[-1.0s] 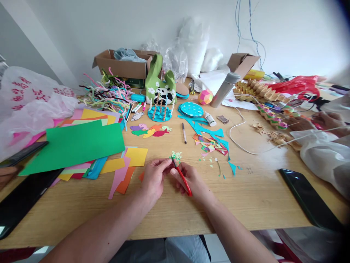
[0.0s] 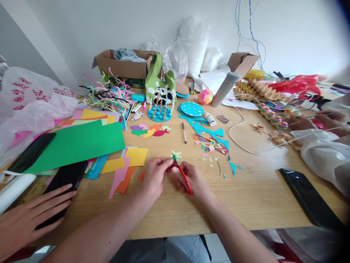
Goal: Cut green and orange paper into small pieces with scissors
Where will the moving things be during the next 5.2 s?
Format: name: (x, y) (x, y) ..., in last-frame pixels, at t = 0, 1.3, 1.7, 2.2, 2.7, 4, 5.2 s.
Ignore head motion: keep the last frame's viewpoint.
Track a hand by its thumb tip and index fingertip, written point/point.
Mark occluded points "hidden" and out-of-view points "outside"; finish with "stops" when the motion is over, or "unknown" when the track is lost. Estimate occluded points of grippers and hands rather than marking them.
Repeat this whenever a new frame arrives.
right hand: (169, 168)/(179, 174) (171, 173)/(178, 178) (170, 175)/(180, 178) (171, 174)/(179, 178) (173, 173)/(178, 178) (171, 175)/(179, 179) (169, 175)/(180, 179)

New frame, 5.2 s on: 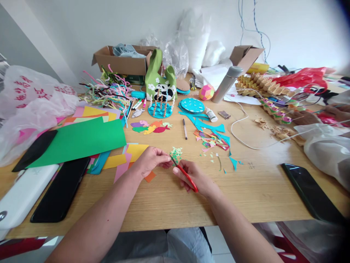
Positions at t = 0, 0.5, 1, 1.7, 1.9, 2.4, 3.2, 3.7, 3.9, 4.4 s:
red-handled scissors: (184, 173) (184, 174) (190, 168) (189, 166) (189, 166) (188, 168) (191, 163) (205, 158) (213, 158) (200, 167)
left hand: (173, 159)/(172, 162) (173, 159)/(172, 161) (167, 150)/(166, 152) (172, 152)/(171, 153) (171, 152)/(170, 153) (169, 148)/(166, 148) (178, 159)/(177, 161) (177, 157)/(176, 155) (172, 150)/(171, 149) (139, 132)/(139, 128)
right hand: (169, 170)/(180, 174) (169, 170)/(181, 173) (184, 153)/(184, 171) (187, 149)/(181, 169) (186, 149)/(181, 168) (186, 150)/(180, 170) (176, 160)/(187, 158) (196, 157)/(202, 155) (209, 156)/(212, 153) (201, 166)/(196, 162)

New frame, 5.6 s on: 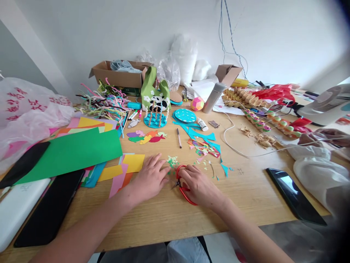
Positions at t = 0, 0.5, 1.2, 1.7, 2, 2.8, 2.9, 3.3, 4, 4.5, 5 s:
red-handled scissors: (184, 185) (177, 190) (184, 160) (190, 160) (185, 163) (199, 197) (195, 197) (190, 200) stops
orange paper strip: (127, 180) (127, 180) (127, 180) (127, 180) (127, 180) (127, 180) (127, 180) (127, 180) (118, 182) (117, 176) (146, 188)
yellow paper piece: (134, 163) (134, 163) (134, 163) (134, 163) (134, 163) (132, 162) (133, 161) (126, 156) (125, 155) (127, 156) (131, 160)
pink paper strip: (118, 182) (118, 182) (118, 182) (118, 182) (118, 182) hidden hidden hidden hidden (112, 196) (115, 188)
left hand: (168, 178)/(170, 169) (162, 172)/(165, 168) (140, 154)/(142, 152) (136, 162)/(136, 162) (127, 156)/(127, 156) (127, 173)/(130, 174) (124, 174)/(128, 175) (122, 167)/(124, 172) (120, 166)/(121, 170) (122, 168)/(125, 171) (155, 175)/(155, 169)
right hand: (184, 184)/(182, 184) (174, 189)/(173, 189) (181, 157)/(180, 153) (186, 154)/(187, 152) (181, 159)/(184, 157) (195, 197)/(194, 188) (196, 195)/(193, 188) (183, 182)/(182, 181) (129, 172)/(131, 165) (140, 169)/(147, 165) (160, 177)/(165, 165)

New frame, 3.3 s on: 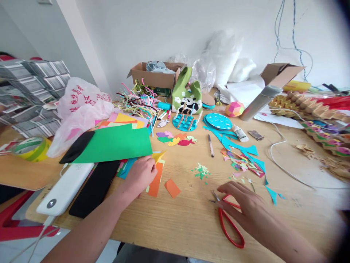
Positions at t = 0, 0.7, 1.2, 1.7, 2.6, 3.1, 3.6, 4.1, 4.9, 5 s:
red-handled scissors: (227, 217) (227, 217) (227, 217) (227, 217) (231, 215) (248, 209) (269, 187) (258, 180) (228, 185) (226, 185)
orange paper strip: (156, 180) (154, 182) (168, 179) (206, 202) (242, 164) (235, 159) (256, 160) (248, 157) (233, 151) (233, 152)
pink paper strip: hidden hidden (144, 193) (149, 186) (161, 173) stops
left hand: (152, 166)/(153, 170) (150, 164)/(151, 168) (152, 166)/(155, 170) (191, 183)/(189, 176) (231, 162)/(225, 160) (224, 157)/(214, 156) (222, 158)/(232, 154) (219, 147)/(220, 139) (222, 149)/(215, 150) (222, 149)/(216, 150)
right hand: (220, 198)/(217, 196) (157, 171)/(159, 165) (173, 172)/(180, 169) (199, 188)/(203, 174) (231, 223)/(228, 206) (247, 209)/(243, 214) (257, 175)/(245, 178) (234, 172)/(241, 174) (223, 174)/(216, 182) (221, 174)/(214, 182)

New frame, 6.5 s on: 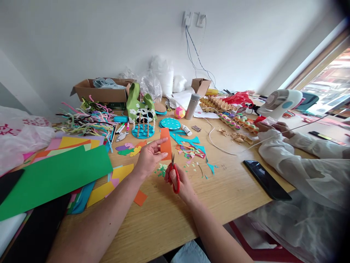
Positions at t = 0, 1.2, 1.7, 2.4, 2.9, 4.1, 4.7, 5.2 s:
left hand: (169, 154)/(167, 138) (169, 158)/(167, 139) (169, 157)/(166, 138) (170, 157)/(166, 138) (171, 157)/(166, 138) (169, 152)/(165, 138) (168, 148)/(166, 152) (167, 149)/(165, 153)
right hand: (171, 169)/(167, 175) (169, 170)/(168, 179) (169, 171)/(169, 179) (168, 171)/(170, 178) (167, 170)/(169, 178) (165, 170)/(168, 179) stops

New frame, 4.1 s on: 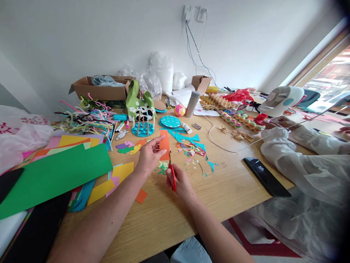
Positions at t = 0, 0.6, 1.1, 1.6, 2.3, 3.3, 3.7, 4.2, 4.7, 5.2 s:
orange paper strip: (165, 145) (163, 145) (163, 145) (164, 147) (165, 147) (165, 149) (165, 150) stops
left hand: (168, 150)/(165, 136) (168, 146)/(165, 150) (166, 146)/(164, 151) (168, 148)/(167, 151) (169, 148)/(166, 154) (169, 148)/(165, 153) (170, 149)/(167, 154) (170, 151)/(167, 156) stops

